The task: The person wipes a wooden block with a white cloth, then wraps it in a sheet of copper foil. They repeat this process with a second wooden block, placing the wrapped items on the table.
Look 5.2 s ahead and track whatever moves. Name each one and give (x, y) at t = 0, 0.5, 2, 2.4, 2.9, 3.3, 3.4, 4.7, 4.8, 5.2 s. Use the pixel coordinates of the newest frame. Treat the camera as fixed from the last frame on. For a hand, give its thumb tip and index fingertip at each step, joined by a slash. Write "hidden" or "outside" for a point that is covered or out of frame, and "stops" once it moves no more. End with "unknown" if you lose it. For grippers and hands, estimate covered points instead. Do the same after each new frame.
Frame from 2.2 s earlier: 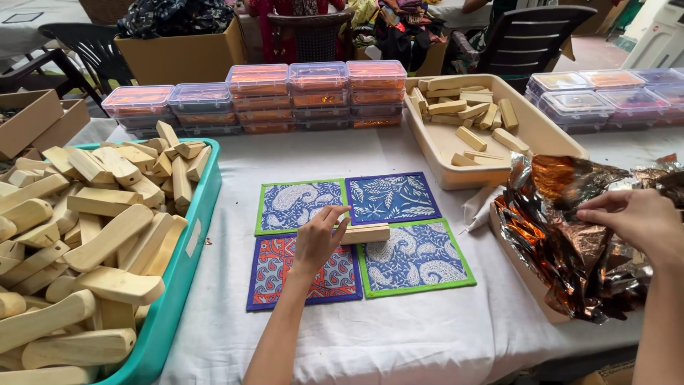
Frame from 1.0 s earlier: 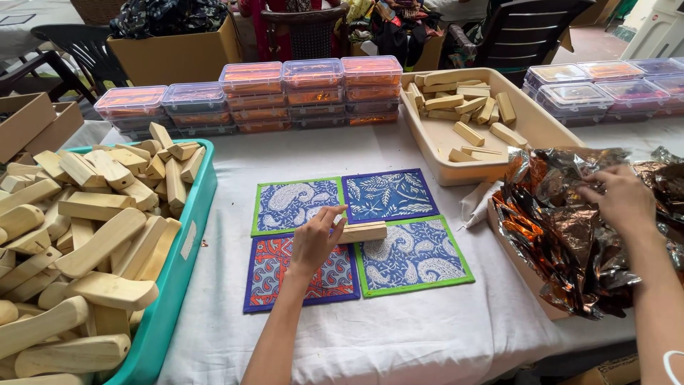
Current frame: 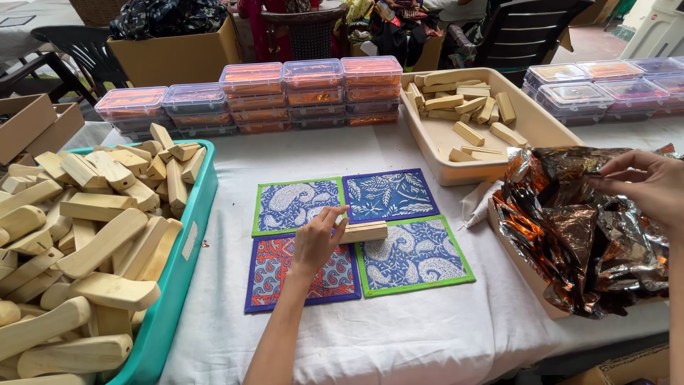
wooden block: (362, 232) (362, 232) (362, 232) (362, 232) (360, 232) (395, 211) (407, 196) (370, 233) stops
copper foil sheet: (582, 192) (605, 188) (365, 206) (356, 194) (312, 194) (320, 198) (324, 199) (357, 204) stops
left hand: (347, 220)/(346, 209) (348, 220)/(348, 208) (345, 214)/(343, 206) (330, 212)/(332, 192) (320, 228)/(322, 209) (357, 246)/(340, 217) (368, 255)/(352, 219) (357, 244)/(356, 223) stops
right hand: (598, 181)/(605, 175) (623, 158)/(634, 159) (352, 232)/(357, 201) (383, 212)/(374, 208) (355, 246)/(360, 207) (393, 230)/(389, 208) (401, 213)/(406, 192) (377, 247)/(371, 224) (380, 242)/(376, 221) (388, 242)/(383, 222)

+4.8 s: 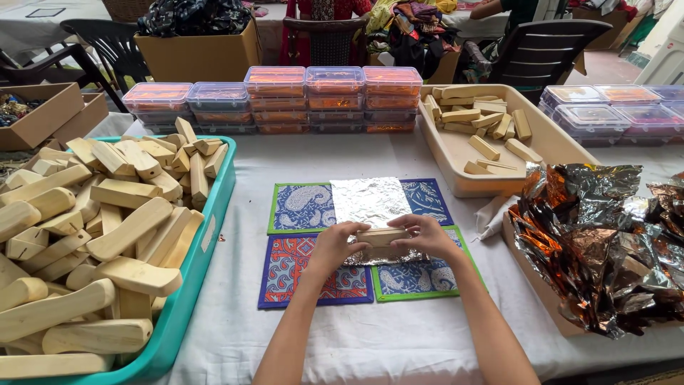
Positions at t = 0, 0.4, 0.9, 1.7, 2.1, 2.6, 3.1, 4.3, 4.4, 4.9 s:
left hand: (367, 248)/(368, 228) (373, 248)/(373, 227) (371, 252)/(365, 227) (370, 240)/(367, 229) (378, 252)/(376, 226) (377, 253)/(376, 226) (376, 253)/(376, 218) (380, 247)/(372, 243) (382, 249)/(373, 238) (374, 253)/(372, 235)

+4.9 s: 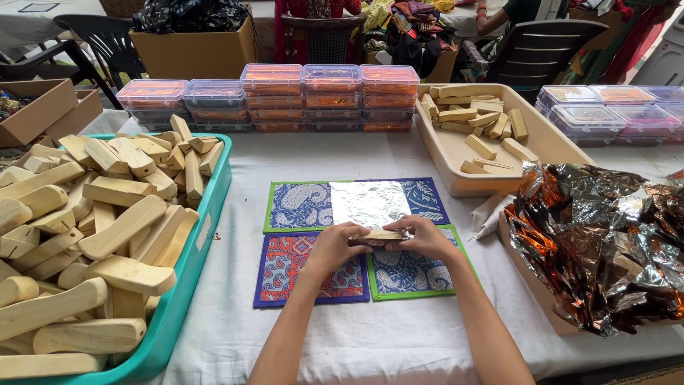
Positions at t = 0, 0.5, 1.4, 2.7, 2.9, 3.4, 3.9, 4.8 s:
left hand: (370, 251)/(368, 233) (371, 249)/(367, 236) (374, 254)/(372, 235) (378, 256)/(367, 238) (379, 255)/(368, 239) (377, 249)/(364, 236) (375, 247)/(362, 233) (371, 236)/(355, 229)
right hand: (390, 249)/(382, 226) (387, 248)/(382, 234) (388, 245)/(383, 231) (398, 220)/(397, 208) (406, 224)/(407, 200) (382, 237)/(383, 232) (382, 248)/(380, 229) (381, 253)/(380, 229)

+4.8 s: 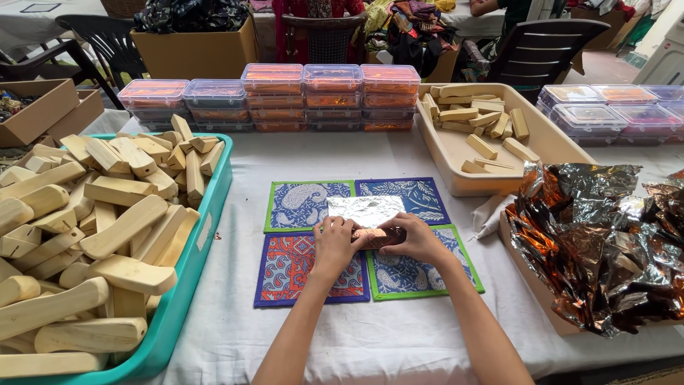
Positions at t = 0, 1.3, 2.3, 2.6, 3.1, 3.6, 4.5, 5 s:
copper foil sheet: (368, 222) (368, 226) (369, 230) (369, 231) (372, 237) stops
left hand: (371, 237)/(356, 230) (372, 251)/(359, 237) (369, 246)/(355, 238) (369, 244)/(355, 236) (368, 237)/(358, 218) (372, 261)/(364, 237) (367, 237)/(355, 236) (371, 247)/(354, 237)
right hand: (381, 254)/(381, 230) (380, 250)/(382, 234) (383, 238)/(386, 234) (382, 237)/(386, 235) (382, 233)/(386, 231) (381, 235)/(384, 234) (378, 245)/(383, 237) (381, 238)/(383, 233)

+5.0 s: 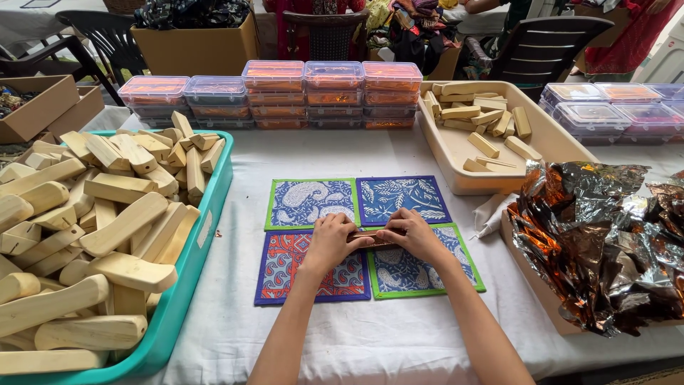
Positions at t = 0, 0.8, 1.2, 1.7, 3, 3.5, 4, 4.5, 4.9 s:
copper foil sheet: (371, 238) (372, 238) (372, 238) (377, 199) (373, 222) (373, 224) (381, 225) (389, 235) (389, 236)
left hand: (371, 244)/(354, 234) (372, 236)/(365, 228) (372, 254)/(364, 232) (371, 222)/(358, 211) (369, 216)/(364, 223) (354, 209)/(356, 211) (370, 225)/(365, 215) (367, 233)/(383, 219) (365, 232)/(379, 222)
right hand: (382, 235)/(384, 230) (379, 230)/(377, 223) (380, 228)/(379, 223) (410, 200)/(407, 184) (382, 221)/(382, 211) (377, 226)/(378, 215) (384, 223)/(385, 214) (388, 224)/(387, 220) (387, 225)/(385, 224)

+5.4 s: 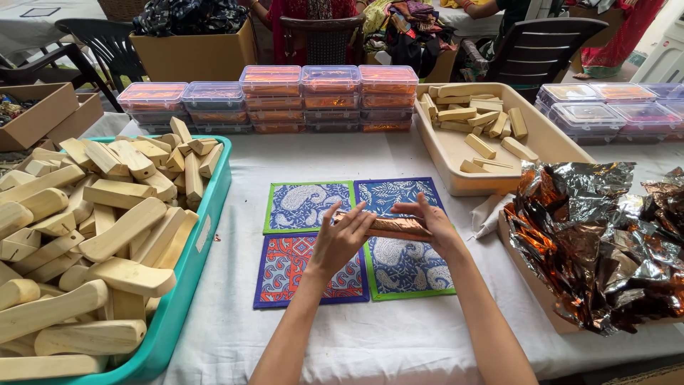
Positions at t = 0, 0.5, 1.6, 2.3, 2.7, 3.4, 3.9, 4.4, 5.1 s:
copper foil sheet: (385, 226) (377, 207) (393, 219) (385, 215) (324, 189) (300, 185) (293, 194) stops
white cloth: (486, 213) (486, 213) (486, 213) (486, 213) (486, 213) (486, 213) (486, 213) (488, 207) (367, 213)
left hand: (368, 230)/(372, 218) (364, 225)/(357, 209) (383, 245)/(378, 208) (372, 235)/(360, 212) (321, 210)/(294, 184) (295, 206)/(275, 177) (363, 219)/(336, 189) (377, 238)/(370, 218) (355, 215)/(344, 209)
right hand: (416, 196)/(394, 211) (410, 205)/(394, 197) (391, 215)/(390, 209) (388, 212)/(387, 212) (394, 209)/(392, 205) (390, 209)/(388, 205) (396, 208)/(411, 191) (436, 211)/(470, 200) (387, 218)/(384, 204)

